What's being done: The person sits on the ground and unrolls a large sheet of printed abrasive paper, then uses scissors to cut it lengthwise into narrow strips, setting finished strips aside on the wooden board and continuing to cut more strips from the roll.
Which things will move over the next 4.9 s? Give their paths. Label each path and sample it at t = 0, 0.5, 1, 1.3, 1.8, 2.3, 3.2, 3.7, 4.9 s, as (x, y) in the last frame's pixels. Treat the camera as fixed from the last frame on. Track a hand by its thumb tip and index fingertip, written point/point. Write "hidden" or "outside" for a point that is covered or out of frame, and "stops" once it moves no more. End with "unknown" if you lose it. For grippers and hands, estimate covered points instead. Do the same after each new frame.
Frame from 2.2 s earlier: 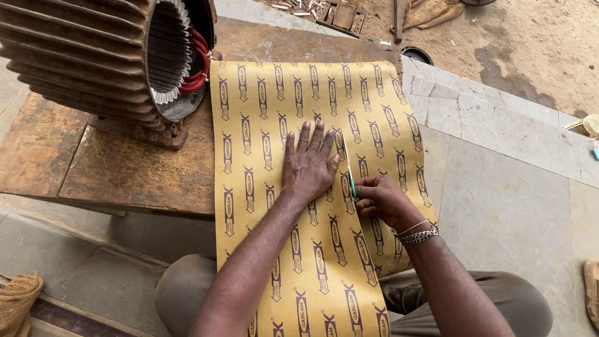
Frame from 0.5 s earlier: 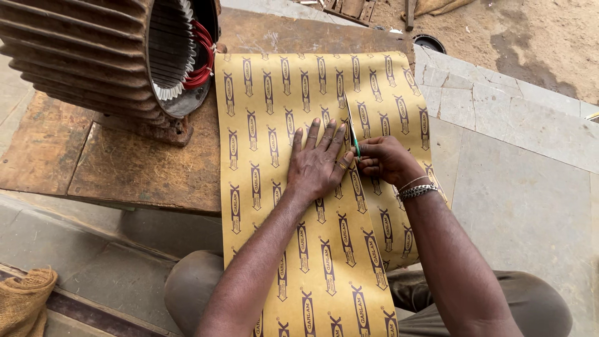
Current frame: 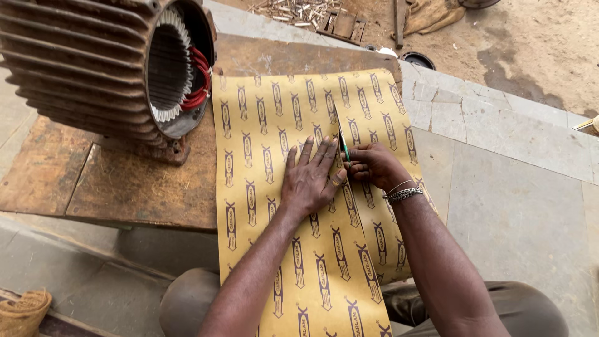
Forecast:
green-handled scissors: (342, 138) (338, 127) (335, 118) (335, 114) (333, 111) (329, 107) (326, 100) (325, 94) (329, 79)
large yellow printed paper sheet: (309, 201) (309, 196) (310, 188) (310, 184) (310, 180) (307, 174) (285, 183) (225, 268) hidden
left hand: (345, 170)/(333, 139) (345, 174)/(331, 143) (345, 176)/(328, 141) (345, 177)/(328, 142) (345, 177)/(327, 143) (340, 173)/(325, 139) (319, 175)/(305, 143) outside/(75, 308) (369, 253)/(334, 229)
right hand: (345, 150)/(341, 156) (336, 137)/(332, 143) (337, 127)/(331, 132) (334, 123)/(332, 128) (331, 117)/(325, 122) (324, 116)/(326, 116) (321, 110)/(321, 113) (325, 106)/(321, 110) (313, 93)/(311, 88)

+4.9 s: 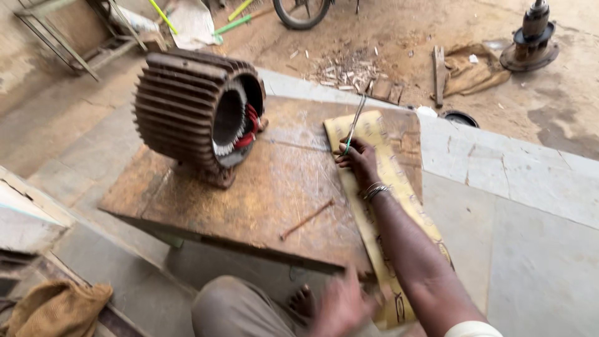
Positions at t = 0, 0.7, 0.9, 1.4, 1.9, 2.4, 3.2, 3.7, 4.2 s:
green-handled scissors: (353, 129) (410, 170) (388, 189) (338, 174) (317, 198) (346, 169) (350, 209) (336, 230) (336, 230)
wide band of yellow printed paper: (388, 201) (247, 229) (228, 222) (234, 198) (217, 183) (237, 200) (231, 184) (238, 195) (239, 192)
left hand: (386, 293)/(354, 266) (237, 275)/(239, 266) (274, 241)/(276, 234) (232, 232)/(233, 218) (215, 207)/(227, 187) (246, 226)/(248, 220) (272, 181)/(281, 184) (286, 184)/(281, 176) (286, 184)/(280, 176)
right hand: (339, 139)/(338, 136) (393, 200)/(386, 166) (374, 206)/(370, 188) (323, 189)/(326, 180) (297, 212)/(300, 202) (328, 179)/(337, 170) (340, 237)/(341, 226) (339, 264)/(338, 249) (337, 263)/(335, 247)

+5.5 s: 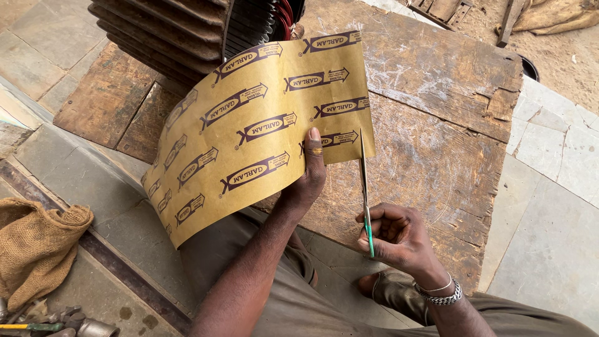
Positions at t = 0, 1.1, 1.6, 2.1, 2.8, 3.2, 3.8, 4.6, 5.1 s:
green-handled scissors: (366, 200) (370, 184) (374, 174) (377, 163) (379, 156) (385, 150) (399, 171) (378, 211) (365, 206)
wide band of yellow printed paper: (251, 134) (257, 145) (259, 156) (262, 160) (263, 164) (266, 167) (260, 169) (248, 145) (254, 141)
left hand: (318, 135)/(312, 120) (328, 148)/(324, 136) (333, 157)/(330, 145) (336, 164)/(331, 150) (340, 170)/(334, 153) (345, 174)/(340, 158) (342, 178)/(339, 165) (304, 144)/(313, 144) (320, 144)/(318, 144)
right hand: (363, 243)/(360, 221) (364, 229)/(364, 210) (367, 217)/(368, 199) (367, 207)/(370, 191) (368, 203)/(401, 142) (377, 196)/(404, 135) (381, 204)/(381, 165) (375, 258)/(371, 236) (364, 251)/(368, 234)

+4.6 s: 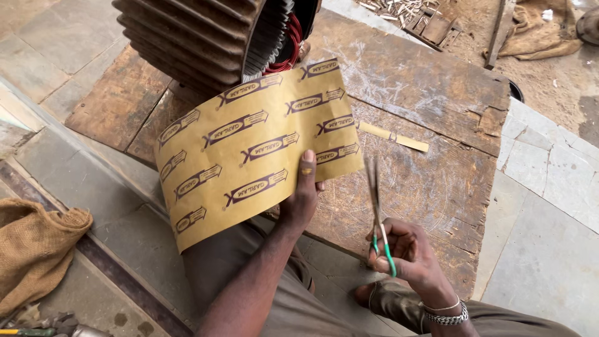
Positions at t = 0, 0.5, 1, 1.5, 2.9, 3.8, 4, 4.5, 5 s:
green-handled scissors: (377, 219) (365, 213) (365, 213) (365, 211) (369, 180) (384, 171) (380, 174) (397, 158) (366, 219)
wide band of yellow printed paper: (255, 152) (259, 148) (260, 148) (261, 150) (269, 167) (275, 180) (270, 178) (267, 177) (255, 152)
left hand: (309, 152)/(316, 153) (323, 153)/(320, 153) (322, 153)/(320, 152) (323, 154)/(321, 151) (338, 177)/(340, 176) (350, 194)/(351, 194) (346, 191)/(347, 189) (343, 191)/(341, 188) (313, 150)/(321, 159)
right hand: (375, 263)/(371, 243) (364, 257)/(367, 241) (364, 258)/(366, 240) (362, 254)/(366, 238) (363, 224)/(367, 197) (378, 215)/(392, 161) (374, 217)/(389, 162) (372, 192)/(377, 170) (367, 267)/(360, 242)

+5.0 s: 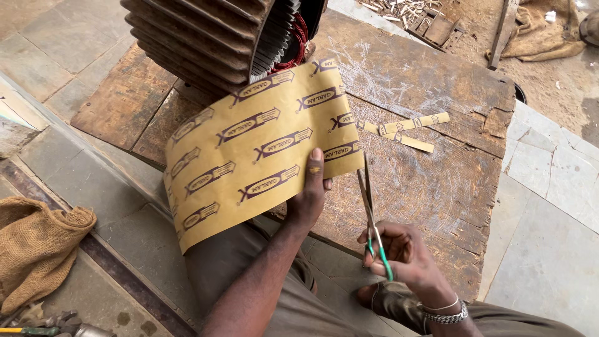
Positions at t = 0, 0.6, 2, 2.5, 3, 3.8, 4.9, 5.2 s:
green-handled scissors: (371, 220) (365, 216) (371, 193) (380, 179) (384, 174) (389, 177) (380, 176) (389, 171)
wide band of yellow printed paper: (260, 152) (264, 152) (273, 168) (279, 174) (281, 179) (278, 179) (270, 175) (269, 174)
narrow yellow paper strip: hidden hidden hidden hidden hidden (393, 148) (389, 143) (395, 135)
left hand: (318, 150)/(326, 160) (323, 153)/(325, 156) (341, 174)/(346, 179) (351, 186)/(357, 192) (355, 192)/(360, 196) (354, 191)/(357, 195) (346, 186)/(349, 191) (344, 182)/(347, 184)
right hand: (372, 267)/(364, 243) (363, 260)/(360, 237) (368, 236)/(366, 216) (373, 225)/(388, 177) (375, 219)/(395, 162) (379, 224)/(396, 158) (373, 218)/(400, 156) (378, 211)/(399, 165)

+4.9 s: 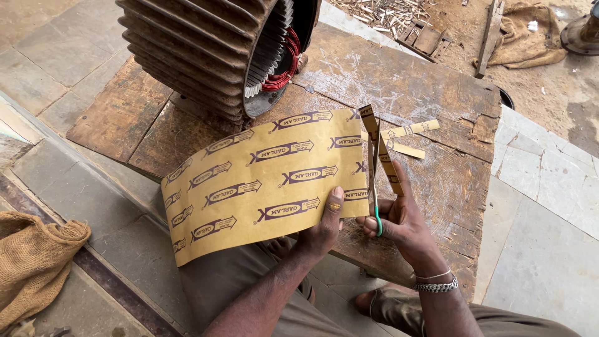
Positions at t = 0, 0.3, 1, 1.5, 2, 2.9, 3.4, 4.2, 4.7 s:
green-handled scissors: (373, 183) (382, 177) (427, 225) (369, 169) (375, 170) (397, 128) (381, 210) (365, 214) (365, 213)
wide band of yellow printed paper: (266, 183) (265, 183) (260, 175) (266, 182) (266, 183) (277, 189) (258, 150) (261, 154) (262, 154)
narrow yellow paper strip: (382, 150) (387, 142) hidden hidden hidden (337, 183) stops
left hand: (341, 193)/(344, 198) (339, 189)/(342, 191) (325, 181)/(327, 182) (335, 194)/(341, 198) (335, 195)/(339, 199) (341, 198)/(350, 208) (300, 156)/(312, 163) (306, 157)/(311, 157) (307, 156)/(313, 159)
right hand: (368, 224)/(392, 163) (373, 217)/(392, 171) (443, 269)/(411, 239) (372, 207)/(365, 194) (373, 209)/(370, 195) (374, 162)/(378, 148) (375, 249)/(373, 232) (364, 258)/(364, 239) (364, 255)/(364, 239)

